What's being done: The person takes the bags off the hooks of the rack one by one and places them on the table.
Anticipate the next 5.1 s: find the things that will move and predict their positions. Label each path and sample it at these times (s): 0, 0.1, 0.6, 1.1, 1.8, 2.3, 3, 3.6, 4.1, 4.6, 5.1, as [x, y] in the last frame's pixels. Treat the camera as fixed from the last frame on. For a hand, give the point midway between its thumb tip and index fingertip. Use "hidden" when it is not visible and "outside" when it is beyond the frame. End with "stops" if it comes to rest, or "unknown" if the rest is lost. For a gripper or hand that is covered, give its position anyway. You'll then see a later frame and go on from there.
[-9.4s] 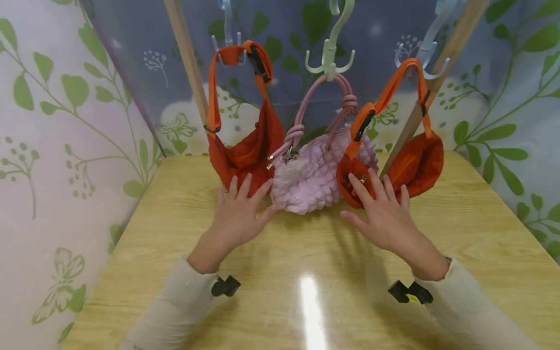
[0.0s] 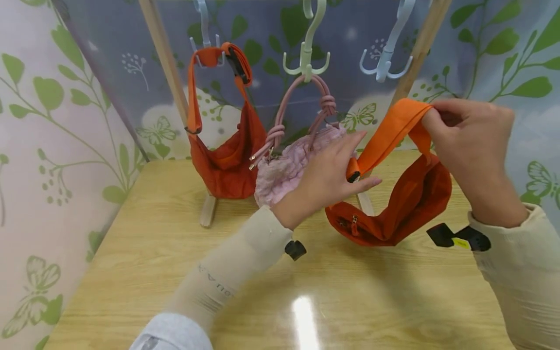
orange waist bag: [398, 212] [398, 214] [391, 214] [387, 222] [395, 227] [410, 242] [443, 260] [440, 259] [424, 252] [411, 246] [401, 243]
left hand: [369, 155] [367, 160] [353, 165] [351, 159] [350, 158] [364, 173] [401, 199] [393, 193] [373, 188] [362, 198] [359, 204]
right hand: [419, 109] [420, 111] [422, 116] [429, 129] [428, 148] [446, 152] [488, 155] [463, 157] [432, 160] [414, 170] [411, 183]

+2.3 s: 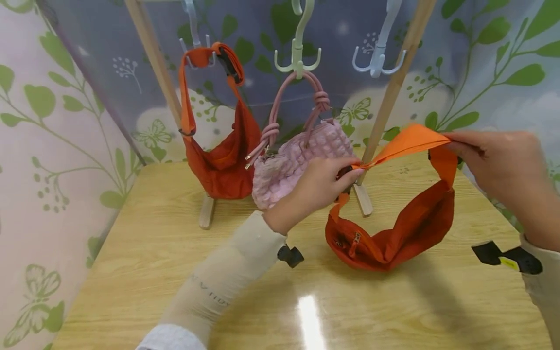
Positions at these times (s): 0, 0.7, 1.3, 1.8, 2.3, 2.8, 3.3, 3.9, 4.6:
orange waist bag: [398, 235] [436, 252] [435, 251] [419, 245] [407, 240] [398, 237] stops
left hand: [359, 169] [397, 193] [389, 187] [370, 183] [359, 194] [356, 200] [356, 202] [363, 195] [353, 188]
right hand: [440, 144] [482, 146] [458, 149] [428, 152] [410, 163] [408, 176] [400, 183] [396, 179] [387, 164]

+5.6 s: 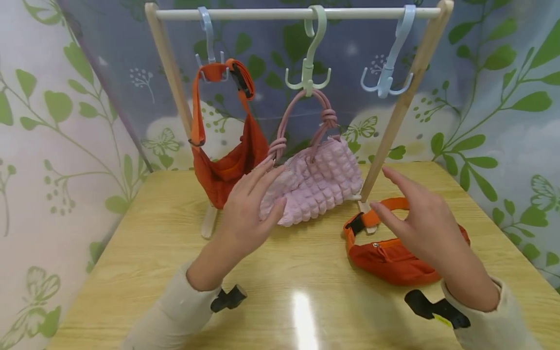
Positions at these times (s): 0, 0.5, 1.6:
left hand: [284, 183] [275, 157] [311, 31]
right hand: [372, 188] [352, 158] [316, 112]

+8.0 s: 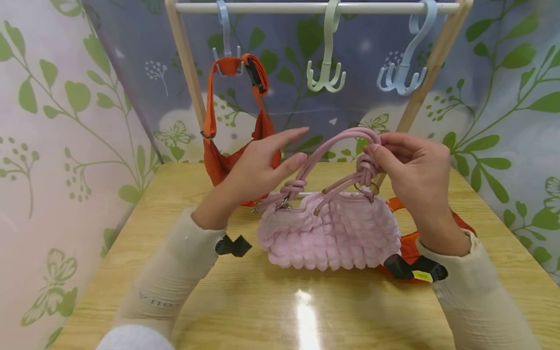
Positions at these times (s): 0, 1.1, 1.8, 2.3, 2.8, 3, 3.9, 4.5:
pink quilted handbag: [330, 232] [321, 238] [309, 252] [306, 254] [308, 252] stops
left hand: [308, 145] [290, 190] [274, 196] [282, 180] [290, 186] [289, 192] [285, 201] [296, 193]
right hand: [366, 144] [368, 157] [367, 179] [353, 165] [342, 168] [337, 175] [332, 188] [337, 175]

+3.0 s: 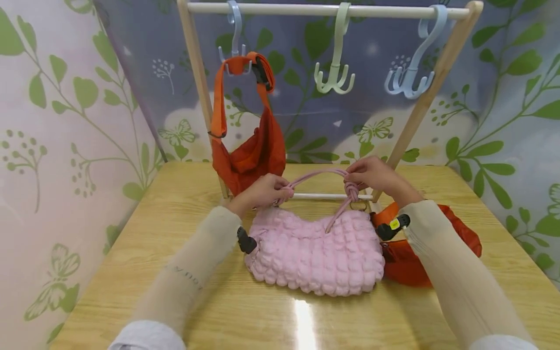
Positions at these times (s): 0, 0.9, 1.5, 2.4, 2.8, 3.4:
left hand: [293, 193] [289, 202] [299, 194] [275, 169] [256, 134] [227, 54]
right hand: [342, 176] [336, 190] [342, 177] [333, 173] [314, 149] [279, 91]

